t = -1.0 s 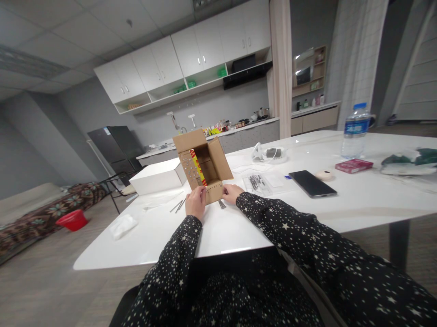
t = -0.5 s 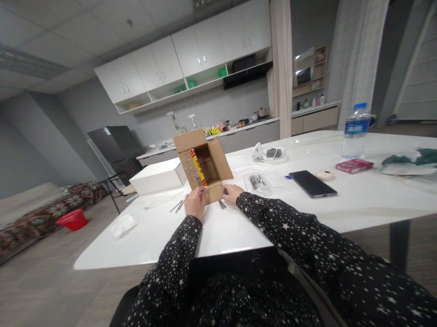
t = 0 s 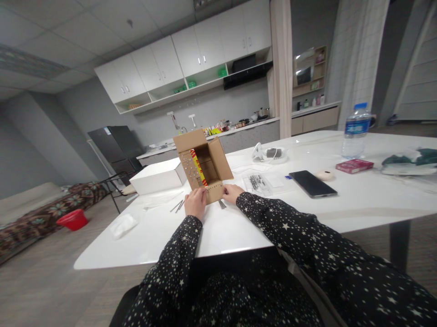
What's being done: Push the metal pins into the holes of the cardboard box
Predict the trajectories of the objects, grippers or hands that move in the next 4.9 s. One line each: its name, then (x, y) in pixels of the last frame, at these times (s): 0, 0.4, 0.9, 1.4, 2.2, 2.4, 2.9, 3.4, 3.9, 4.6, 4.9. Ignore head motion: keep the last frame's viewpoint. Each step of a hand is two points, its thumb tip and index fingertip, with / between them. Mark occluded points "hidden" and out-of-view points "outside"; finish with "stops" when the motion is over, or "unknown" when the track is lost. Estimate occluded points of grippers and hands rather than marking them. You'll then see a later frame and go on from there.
thin metal pin: (221, 204) (221, 204) (221, 204) (221, 204) (220, 203) (220, 203) (216, 199) (208, 191) (204, 188) stops
left hand: (205, 192)/(206, 191) (209, 196)/(208, 190) (210, 198)/(211, 196) (219, 207)/(220, 204) (220, 208)/(220, 203) (220, 207)/(220, 202) (217, 199)/(219, 199) (208, 193)/(210, 191) (203, 191)/(205, 189) stops

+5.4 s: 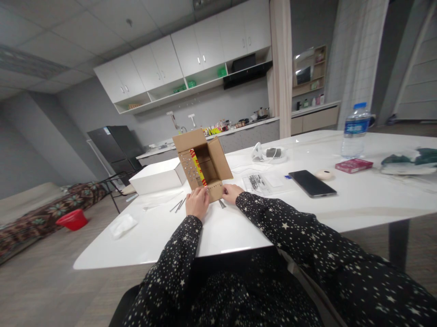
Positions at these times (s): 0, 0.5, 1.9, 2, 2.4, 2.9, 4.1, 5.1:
thin metal pin: (221, 204) (221, 204) (221, 204) (221, 204) (220, 203) (219, 201) (206, 188) (206, 188)
left hand: (207, 193)/(208, 188) (209, 196)/(210, 189) (222, 208)/(220, 202) (221, 208)/(219, 202) (221, 207)/(220, 202) (219, 200)/(222, 200) (206, 190)/(207, 189) (206, 190)/(207, 189)

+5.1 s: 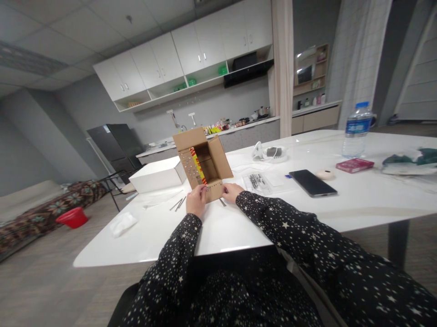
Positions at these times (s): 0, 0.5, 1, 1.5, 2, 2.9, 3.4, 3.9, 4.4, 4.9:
left hand: (206, 189)/(207, 187) (208, 188)/(208, 186) (208, 188)/(208, 185) (208, 190)/(208, 186) (207, 191)/(209, 186) (208, 193)/(210, 187) (210, 195)/(211, 188) (211, 196)/(211, 187) (211, 195)/(211, 189) (221, 202)/(219, 199)

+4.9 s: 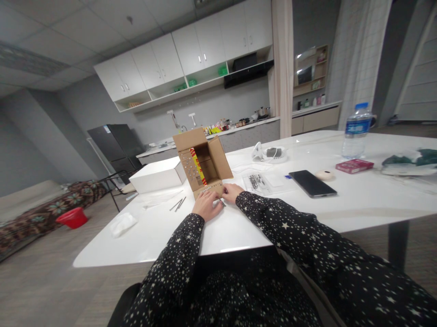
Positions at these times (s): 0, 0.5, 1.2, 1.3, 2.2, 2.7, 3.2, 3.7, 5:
thin metal pin: (222, 202) (222, 202) (222, 202) (222, 202) (222, 201) (222, 201) (220, 197) (213, 190) (208, 187)
left hand: (221, 203)/(219, 200) (223, 206)/(220, 200) (223, 206)/(221, 201) (222, 206)/(221, 201) (224, 206)/(223, 201) (222, 203)/(224, 201) (220, 198)/(222, 198) (215, 193)/(216, 192) (207, 189)/(210, 188)

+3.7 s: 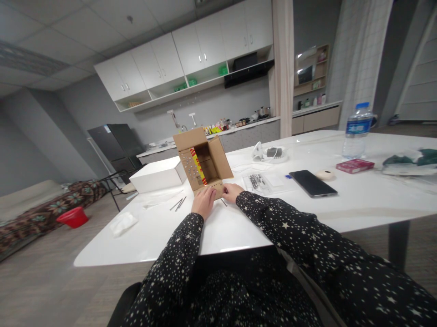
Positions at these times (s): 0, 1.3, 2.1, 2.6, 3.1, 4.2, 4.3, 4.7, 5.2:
right hand: (223, 195)/(224, 193) (225, 194)/(224, 194) (224, 195)/(224, 194) (224, 196)/(224, 194) (224, 196)/(224, 195) (224, 198)/(223, 195) (224, 198)/(223, 196) (224, 199)/(224, 197) (218, 205)/(223, 201)

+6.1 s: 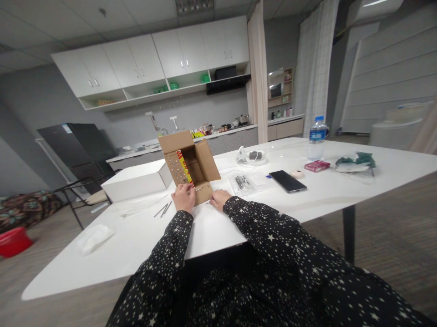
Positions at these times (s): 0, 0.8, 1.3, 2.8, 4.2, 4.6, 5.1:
thin metal pin: (210, 201) (211, 189) (212, 186) (207, 185) (204, 186) stops
left hand: (192, 188)/(194, 187) (183, 188)/(185, 186) (180, 189)/(183, 187) (177, 192)/(179, 191) stops
right hand: (210, 202)/(212, 201) (213, 194)/(214, 192) (213, 189)/(213, 188) (210, 188)/(208, 187) (208, 187)/(206, 186) (207, 187)/(205, 187) (204, 187)/(203, 188)

